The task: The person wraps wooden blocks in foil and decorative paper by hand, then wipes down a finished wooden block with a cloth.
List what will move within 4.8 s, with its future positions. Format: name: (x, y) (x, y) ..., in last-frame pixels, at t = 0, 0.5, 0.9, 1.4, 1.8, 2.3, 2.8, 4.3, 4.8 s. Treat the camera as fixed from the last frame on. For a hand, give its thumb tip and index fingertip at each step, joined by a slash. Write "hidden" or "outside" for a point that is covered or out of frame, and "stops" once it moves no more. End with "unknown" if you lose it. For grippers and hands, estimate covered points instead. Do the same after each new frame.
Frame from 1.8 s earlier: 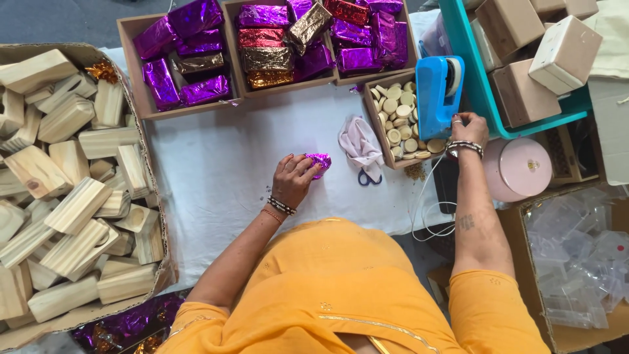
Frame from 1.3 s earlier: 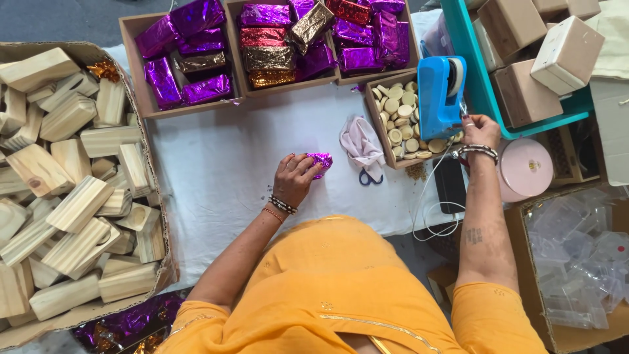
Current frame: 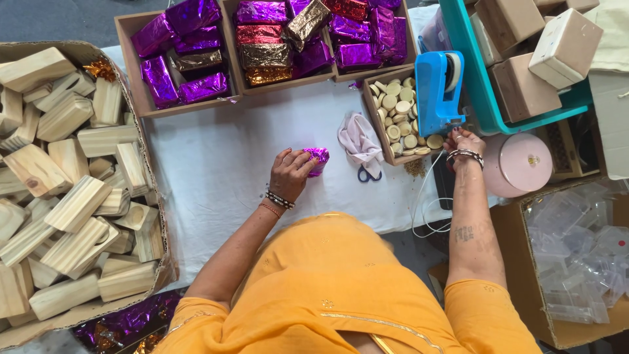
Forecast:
purple foil-wrapped wooden block: (316, 160) (316, 161) (316, 161) (318, 161) (320, 159) (318, 159) (318, 156) (318, 157) (314, 143)
left hand: (307, 165)/(315, 159) (308, 166)/(315, 159) (307, 167)/(314, 160) (309, 165)/(316, 160) (313, 164)/(317, 160) (314, 165)/(316, 160) (316, 165)/(316, 160) (318, 166)/(313, 142) (297, 146)/(290, 141)
right hand: (454, 128)/(455, 129) (453, 127)/(454, 128) (451, 127)/(453, 128) (455, 131)/(458, 130) (404, 144)/(407, 140) (327, 160)/(328, 160) (326, 158)/(328, 159) (347, 176)/(350, 173) (334, 178)/(331, 170)

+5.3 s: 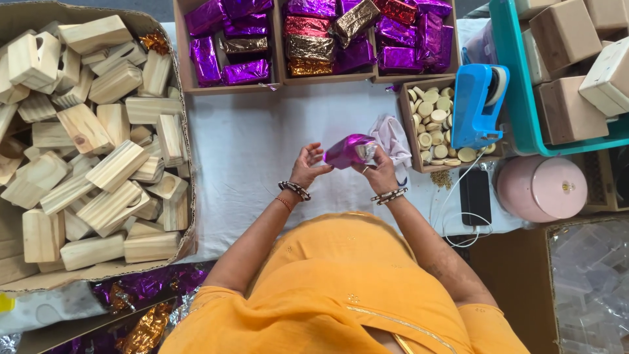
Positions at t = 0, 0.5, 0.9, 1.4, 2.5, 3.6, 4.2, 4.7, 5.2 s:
purple foil-wrapped wooden block: (350, 151) (352, 163) (351, 164) (348, 165) (357, 168) (347, 163) (353, 160) (351, 161) (356, 163)
left hand: (331, 167)/(320, 144) (344, 165)/(348, 155) (350, 166)/(346, 133) (351, 176)/(349, 158) (359, 162)/(358, 160) (333, 162)/(334, 156) (343, 167)/(338, 154) (337, 162)/(336, 157) (353, 170)/(352, 167)
right hand: (354, 163)/(359, 147) (350, 177)/(358, 148) (352, 178)/(355, 152) (366, 165)/(368, 157) (360, 174)/(364, 162) (348, 172)/(355, 156) (357, 167)/(361, 150) (362, 168)/(363, 153) (360, 163)/(362, 156)

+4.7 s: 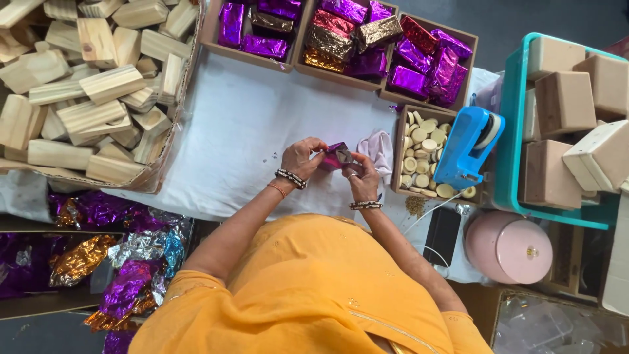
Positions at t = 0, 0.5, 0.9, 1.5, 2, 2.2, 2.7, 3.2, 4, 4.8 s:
left hand: (324, 153)/(325, 147) (336, 165)/(336, 161) (337, 158)/(339, 153) (335, 161)/(335, 156) (335, 163)/(333, 157) (334, 163)/(333, 157) (323, 160)/(327, 152) stops
right hand: (346, 169)/(351, 154) (346, 162)/(349, 156) (344, 163)/(345, 156) (342, 163)/(344, 155) (342, 163)/(343, 158) (343, 166)/(341, 158) (396, 166)/(401, 161) (473, 171)/(478, 175) (479, 175)/(478, 177) (464, 187)/(468, 187)

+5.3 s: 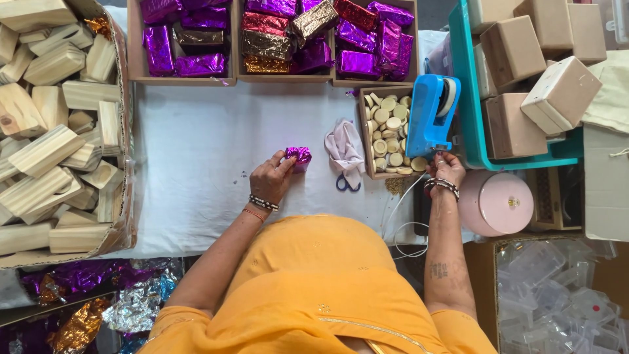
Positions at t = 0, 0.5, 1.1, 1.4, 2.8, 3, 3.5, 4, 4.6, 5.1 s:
left hand: (292, 166)/(292, 159) (291, 167)/(292, 158) (298, 169)/(298, 160) (298, 171)/(298, 163) (292, 172)/(292, 149) (299, 169)/(301, 152) stops
right hand: (438, 152)/(439, 153) (439, 152)/(441, 153) (362, 160)/(361, 156) (309, 161)/(309, 160) (300, 167)/(309, 165) (305, 164)/(310, 163) (552, 123)/(561, 114) (321, 163)/(325, 145) (307, 172)/(297, 158) (312, 171)/(306, 156)

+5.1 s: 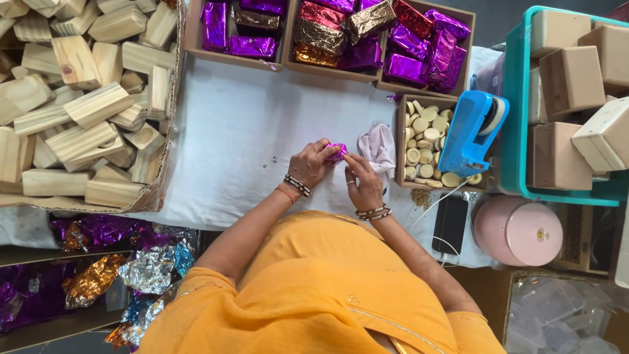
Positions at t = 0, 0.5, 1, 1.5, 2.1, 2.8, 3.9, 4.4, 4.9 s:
purple foil-wrapped wooden block: (336, 152) (335, 151) (329, 153) (332, 153) (337, 157) (336, 165) (337, 168) stops
left hand: (333, 160)/(338, 147) (333, 159)/(336, 145) (328, 153)/(315, 125) (316, 144)/(305, 134) (308, 134)/(314, 146) (336, 172)/(336, 156) (336, 168)/(337, 163) (332, 168)/(332, 165) (328, 167)/(328, 162)
right hand: (347, 171)/(344, 155) (339, 173)/(335, 156) (359, 184)/(355, 177) (353, 181)/(359, 158) (349, 173)/(359, 154) (341, 175)/(350, 152) (343, 171)/(345, 163) (339, 172)/(341, 165) (336, 169)/(338, 158)

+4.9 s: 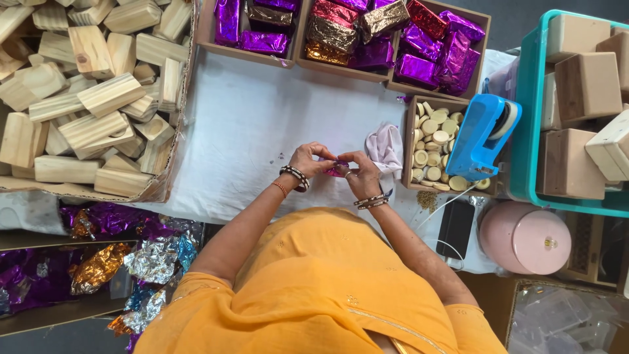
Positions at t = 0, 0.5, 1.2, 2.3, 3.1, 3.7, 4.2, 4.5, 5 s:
right hand: (340, 167)/(343, 156) (338, 168)/(341, 162) (341, 168)/(343, 164) (484, 159)/(486, 160) (486, 160)/(486, 161) (494, 159)/(493, 162) (490, 164)/(494, 164) (485, 168)/(492, 170) (478, 175)/(485, 176)

